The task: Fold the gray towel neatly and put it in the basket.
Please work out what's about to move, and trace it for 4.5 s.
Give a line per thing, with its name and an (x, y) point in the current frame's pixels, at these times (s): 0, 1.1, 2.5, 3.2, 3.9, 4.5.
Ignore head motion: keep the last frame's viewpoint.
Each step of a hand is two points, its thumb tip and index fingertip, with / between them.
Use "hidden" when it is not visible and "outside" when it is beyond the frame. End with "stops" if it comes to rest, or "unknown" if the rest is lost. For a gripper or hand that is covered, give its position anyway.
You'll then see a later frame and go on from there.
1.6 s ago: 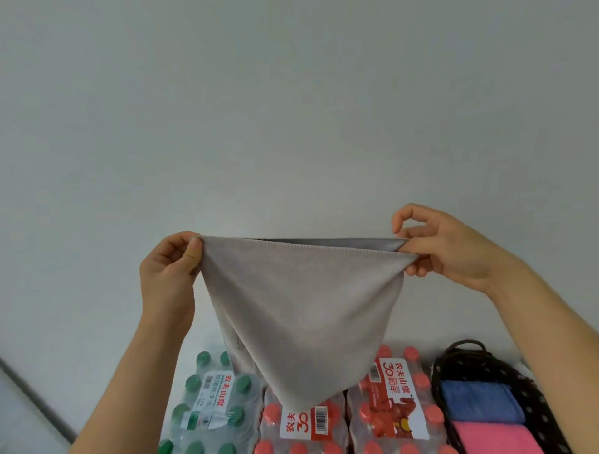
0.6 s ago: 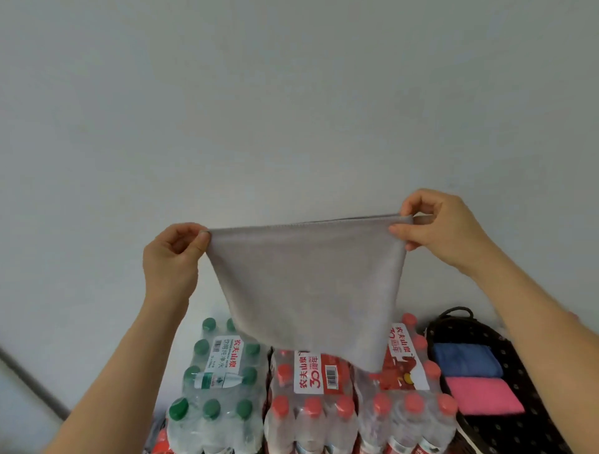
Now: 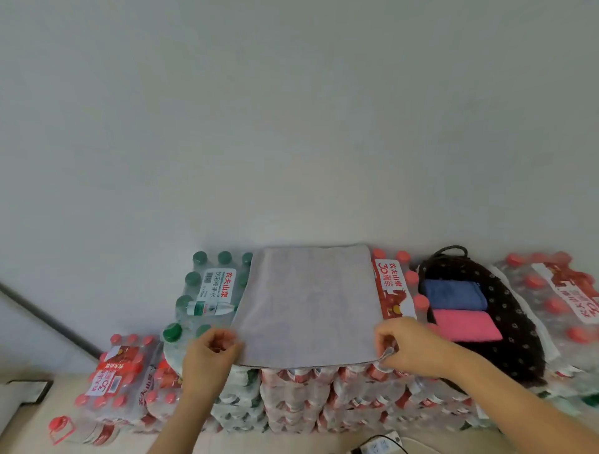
gray towel: (310, 307) (254, 306) (286, 226) (337, 266) (331, 315) (331, 311)
left hand: (241, 344)/(238, 339) (172, 287)/(170, 264) (201, 217)/(204, 198) (262, 281)/(268, 256) (258, 397)/(276, 350) (247, 376)/(263, 343)
right hand: (385, 364)/(382, 361) (216, 349)/(208, 338) (367, 178)/(364, 170) (413, 263)/(406, 257) (412, 358)/(401, 360) (411, 365)/(400, 349)

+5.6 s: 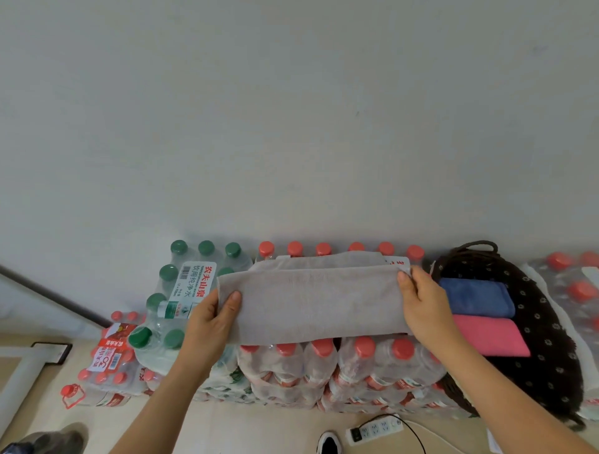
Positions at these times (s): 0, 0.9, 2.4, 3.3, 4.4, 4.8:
gray towel: (316, 301) (308, 290) (317, 295) (334, 275) (331, 295) (332, 291)
left hand: (238, 292)/(246, 292) (238, 274)/(237, 292) (282, 264)/(271, 259) (262, 301)/(268, 293) (266, 256)/(260, 255) (256, 254)/(254, 242)
right hand: (401, 273)/(399, 288) (371, 246)/(377, 251) (339, 259)/(338, 256) (405, 298)/(395, 292) (400, 262)/(399, 261) (411, 262)/(409, 248)

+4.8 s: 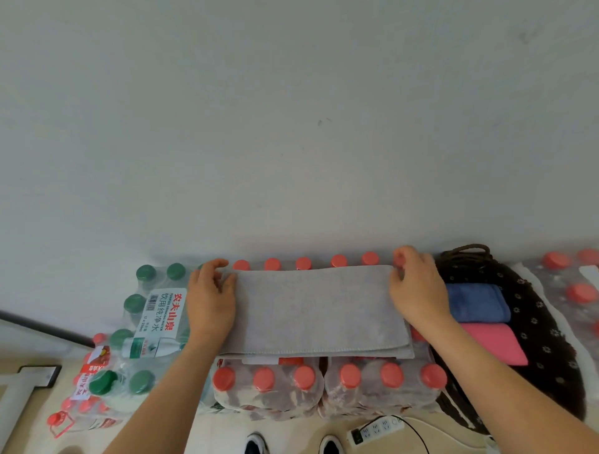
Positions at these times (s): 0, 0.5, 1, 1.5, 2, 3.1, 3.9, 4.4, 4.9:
gray towel: (314, 312) (309, 314) (306, 313) (275, 318) (269, 315) (310, 306) (314, 315) (308, 318) (261, 320)
left hand: (228, 277)/(226, 263) (271, 304)/(256, 272) (247, 310)/(236, 287) (207, 333)/(200, 294) (194, 330)/(195, 274) (286, 366)/(301, 321) (314, 314)/(307, 280) (297, 297)/(284, 267) (245, 324)/(222, 317)
right hand: (397, 274)/(394, 259) (347, 311)/(357, 270) (367, 304)/(377, 270) (249, 332)/(266, 283) (240, 323)/(256, 281) (341, 282)/(341, 262) (318, 310)/(334, 279) (315, 306)/(330, 271) (284, 302)/(295, 244)

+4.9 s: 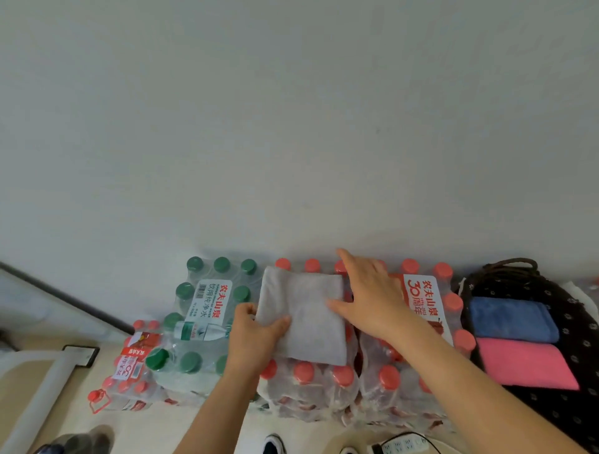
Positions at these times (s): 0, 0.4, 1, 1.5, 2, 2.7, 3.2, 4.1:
gray towel: (304, 315) (297, 322) (295, 329) (296, 336) (298, 323) (303, 322) (301, 313) (498, 358)
left hand: (289, 317)/(267, 309) (287, 328)/(283, 305) (264, 381)/(271, 314) (273, 369)/(278, 347) (263, 319)/(264, 329) (272, 327)/(277, 307) (282, 327)/(281, 296) (450, 390)/(466, 330)
right hand: (327, 299)/(340, 245) (301, 379)/(298, 325) (338, 376)/(313, 336) (337, 347)/(339, 357) (328, 304)/(325, 287) (321, 306)/(325, 301) (316, 320)/(315, 303) (544, 344)/(515, 345)

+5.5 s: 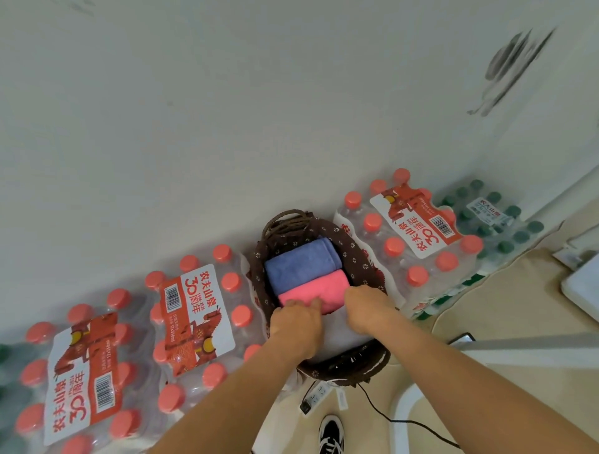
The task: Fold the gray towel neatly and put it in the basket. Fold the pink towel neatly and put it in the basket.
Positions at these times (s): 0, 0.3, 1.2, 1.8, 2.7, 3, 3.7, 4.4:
gray towel: (337, 332) (335, 332) (341, 320) (345, 323) (350, 319) stops
left hand: (311, 324)/(315, 299) (305, 320)/(313, 293) (341, 333)/(368, 304) (339, 317)/(323, 288) outside outside unknown
right hand: (360, 306)/(355, 301) (356, 298)/(353, 288) (379, 319)/(387, 326) (378, 319)/(393, 326) (104, 409)/(99, 412) outside unknown

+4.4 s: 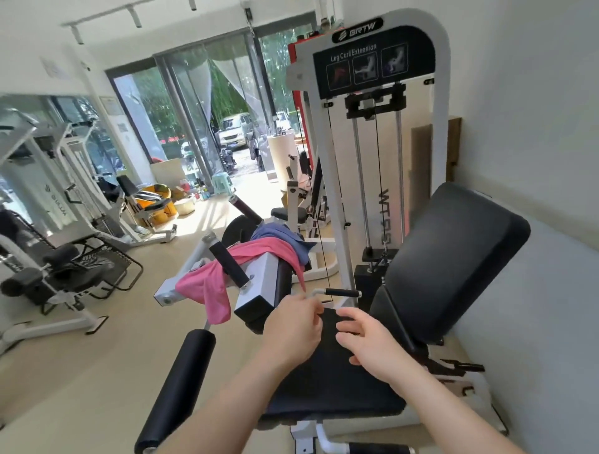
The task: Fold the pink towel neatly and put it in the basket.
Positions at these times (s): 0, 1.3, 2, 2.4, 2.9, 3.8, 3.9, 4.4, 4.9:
pink towel: (239, 265) (336, 252) outside hidden hidden hidden hidden hidden hidden
left hand: (319, 306)/(326, 299) (314, 242)/(306, 259) (505, 321)/(531, 335) outside unknown
right hand: (338, 330)/(336, 303) (362, 203)/(355, 205) outside unknown

